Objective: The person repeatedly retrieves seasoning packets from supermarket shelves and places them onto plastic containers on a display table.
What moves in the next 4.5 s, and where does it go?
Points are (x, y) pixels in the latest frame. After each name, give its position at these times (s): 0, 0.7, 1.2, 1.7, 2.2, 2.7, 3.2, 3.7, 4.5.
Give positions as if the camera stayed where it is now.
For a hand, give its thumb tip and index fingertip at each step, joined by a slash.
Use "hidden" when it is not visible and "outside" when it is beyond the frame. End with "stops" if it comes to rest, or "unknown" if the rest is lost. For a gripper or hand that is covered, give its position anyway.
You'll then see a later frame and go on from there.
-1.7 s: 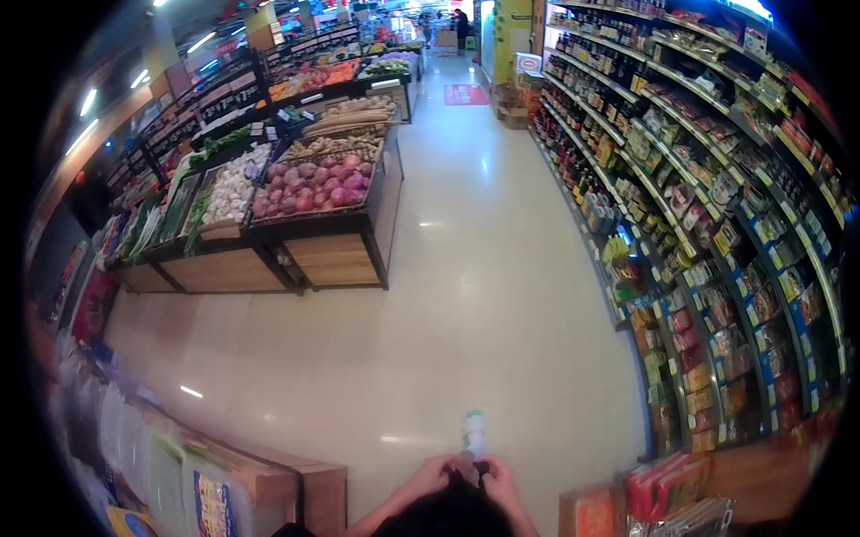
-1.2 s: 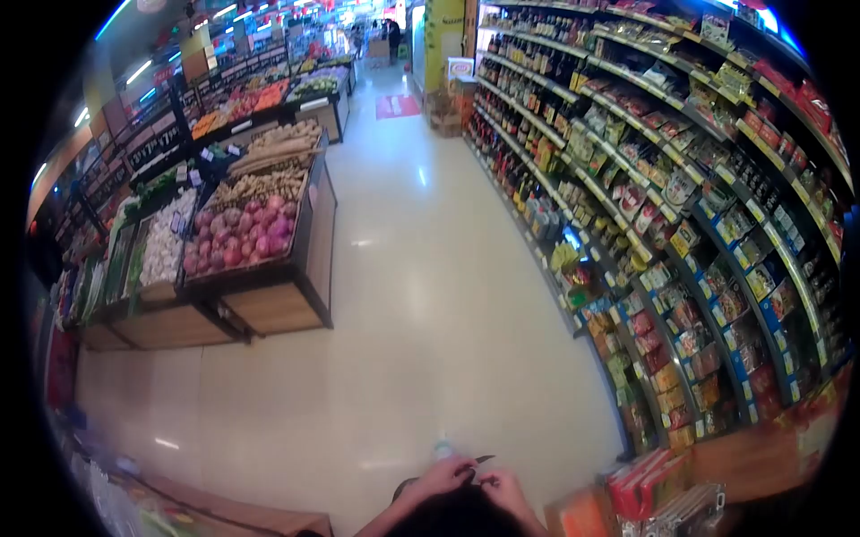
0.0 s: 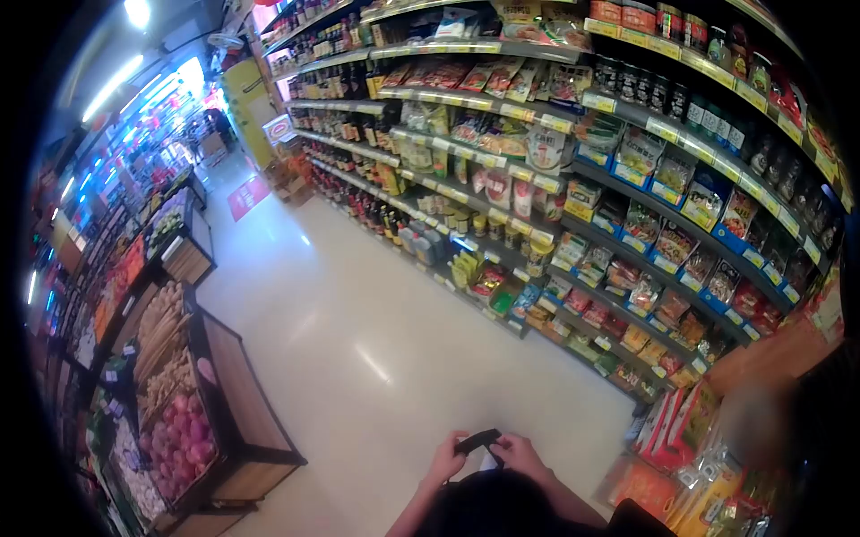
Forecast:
yellow and blue seasoning packet: (566, 83) (566, 83) (566, 83) (566, 83) (570, 91) (549, 85) (509, 160) (499, 225) (520, 286)
left hand: (461, 452)/(465, 436) (484, 383)/(479, 388) (461, 282)/(456, 278) (525, 122)/(527, 113) (559, 77)/(553, 78) (541, 66)/(539, 66) (486, 156)/(481, 153) (504, 227)/(504, 235) (533, 294)/(537, 300)
right hand: (493, 446)/(495, 445) (508, 376)/(510, 373) (509, 254)/(517, 244) (540, 110)/(559, 100) (552, 93)/(575, 97) (546, 93)/(567, 92) (525, 173)/(520, 164) (525, 232)/(520, 236) (541, 286)/(544, 292)

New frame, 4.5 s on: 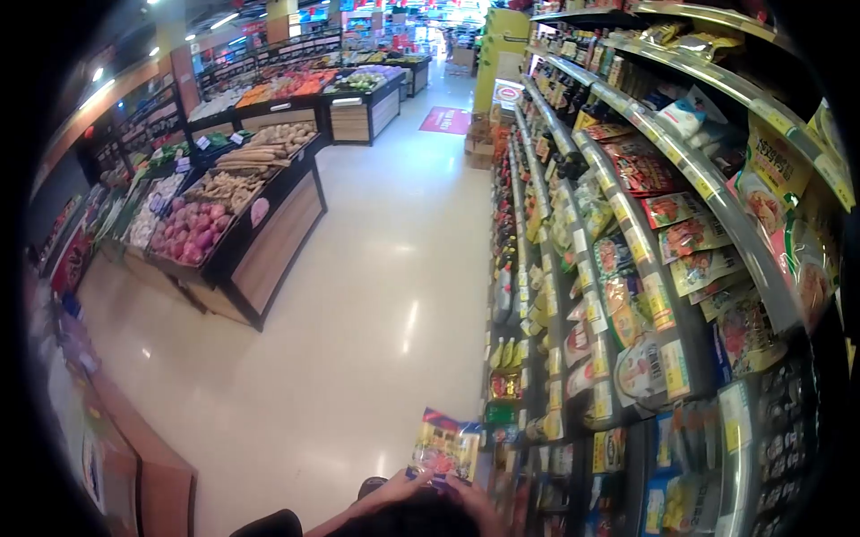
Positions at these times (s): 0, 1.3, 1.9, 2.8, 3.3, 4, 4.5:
yellow and blue seasoning packet: (445, 450) outside (289, 515) (185, 482) (154, 481) (116, 500) (110, 503)
left hand: (432, 471)/(435, 477) outside (280, 530)/(283, 521) (178, 486)/(178, 479) (148, 486)/(152, 482) (111, 502)/(111, 502) unknown
right hand: (449, 475)/(446, 481) outside (286, 530)/(285, 516) (182, 488)/(181, 479) (146, 486)/(153, 484) (118, 504)/(119, 501) (114, 507)/(113, 504)

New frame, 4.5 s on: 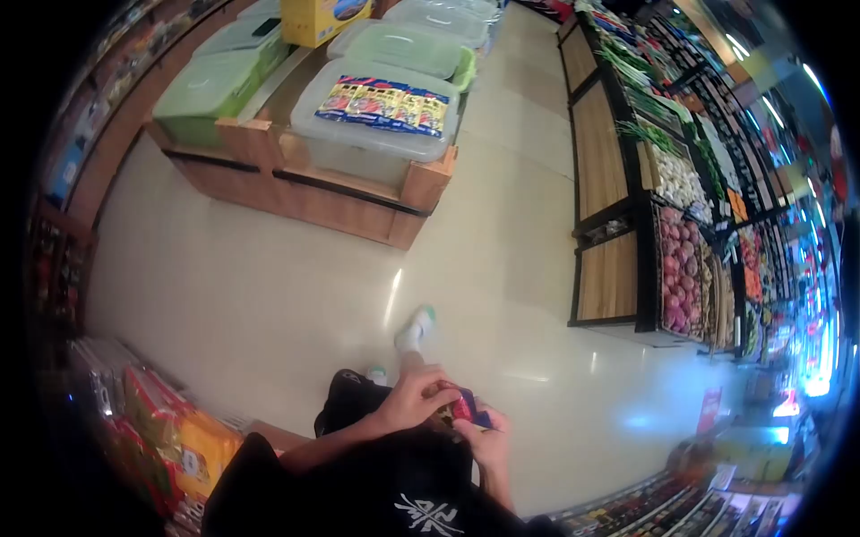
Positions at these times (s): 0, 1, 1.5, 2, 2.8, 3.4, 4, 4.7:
yellow and blue seasoning packet: (461, 409) (426, 213) (410, 110) (410, 100) (416, 114) stops
left hand: (457, 393)/(452, 391) (413, 193)/(416, 193) (393, 107)/(384, 91) (395, 104)/(397, 88) (361, 84)/(376, 92) (359, 83)/(377, 89) (359, 78)/(373, 92) (365, 199)/(379, 215)
right hand: (455, 416)/(462, 416) (443, 209)/(441, 211) (421, 113)/(444, 105) (419, 76)/(432, 68) (421, 93)/(415, 97) (459, 66)/(441, 58) (429, 128)/(417, 127) (410, 259)/(414, 236)

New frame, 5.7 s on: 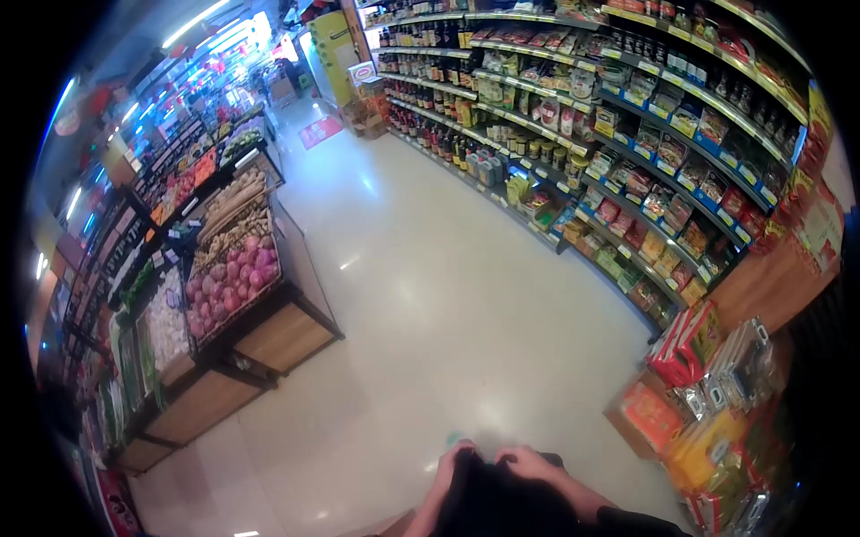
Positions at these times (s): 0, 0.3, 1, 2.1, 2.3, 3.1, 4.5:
left hand: (472, 452)/(476, 450) (464, 424)/(466, 421) (485, 290)/(491, 293) (543, 191)/(542, 191) (537, 189)/(536, 191) (499, 151)/(496, 154) (595, 44)/(590, 41)
right hand: (507, 461)/(497, 459) (522, 416)/(521, 413) (526, 282)/(524, 282) (548, 189)/(546, 190) (544, 178)/(542, 181) (508, 142)/(506, 147) (581, 53)/(588, 47)

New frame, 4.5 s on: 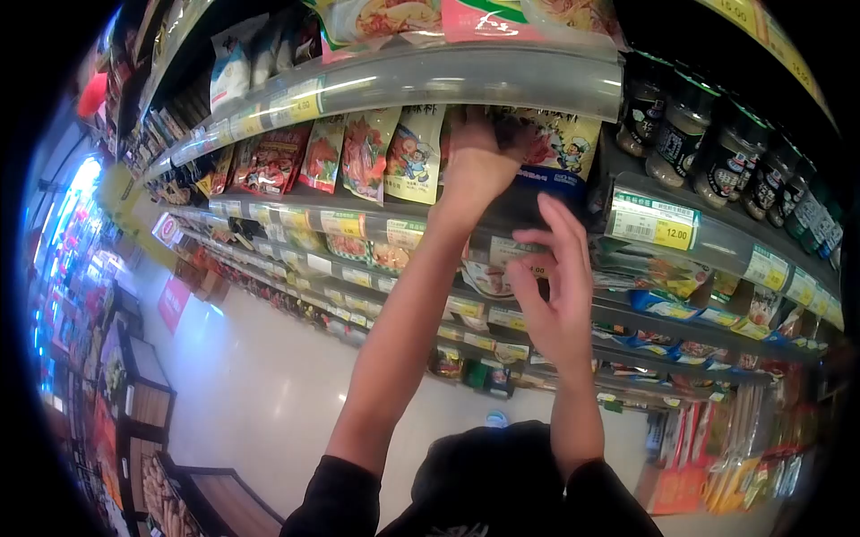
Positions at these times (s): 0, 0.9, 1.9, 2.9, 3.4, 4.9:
yellow and blue seasoning packet: (548, 148) (451, 206) (437, 407) (407, 385) (407, 414) (388, 500)
left hand: (531, 129)/(496, 112) (399, 193)/(407, 182) (430, 435)/(440, 426) (411, 421)/(407, 414) (398, 448)/(387, 440) (380, 512)/(391, 504)
right hand: (514, 264)/(542, 205) (494, 317)/(560, 237) (450, 431)/(445, 421) (423, 404)/(420, 399) (434, 427)/(417, 413) (387, 498)/(392, 495)

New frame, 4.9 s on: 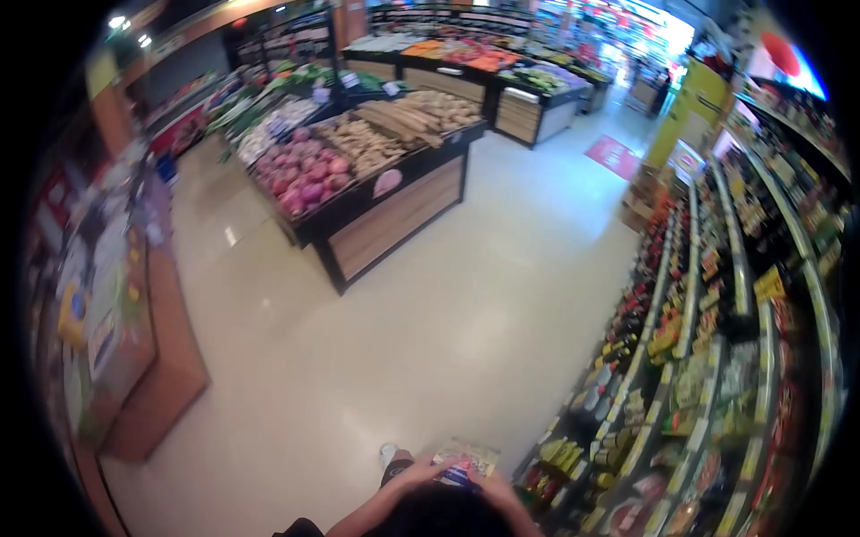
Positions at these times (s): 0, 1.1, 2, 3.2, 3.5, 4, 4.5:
yellow and blue seasoning packet: (464, 463) (368, 473) (226, 496) (113, 408) (106, 388) (91, 373) (94, 354)
left hand: (456, 461)/(456, 462) (358, 489)/(365, 496) (222, 504)/(223, 493) (103, 413)/(113, 409) (104, 391)/(107, 389) (93, 380)/(91, 375) (94, 357)/(93, 356)
right hand: (470, 471)/(468, 469) (379, 494)/(383, 483) (243, 520)/(242, 505) (119, 401)/(119, 400) (107, 383)/(108, 383) (91, 373)/(90, 367) (94, 356)/(94, 351)

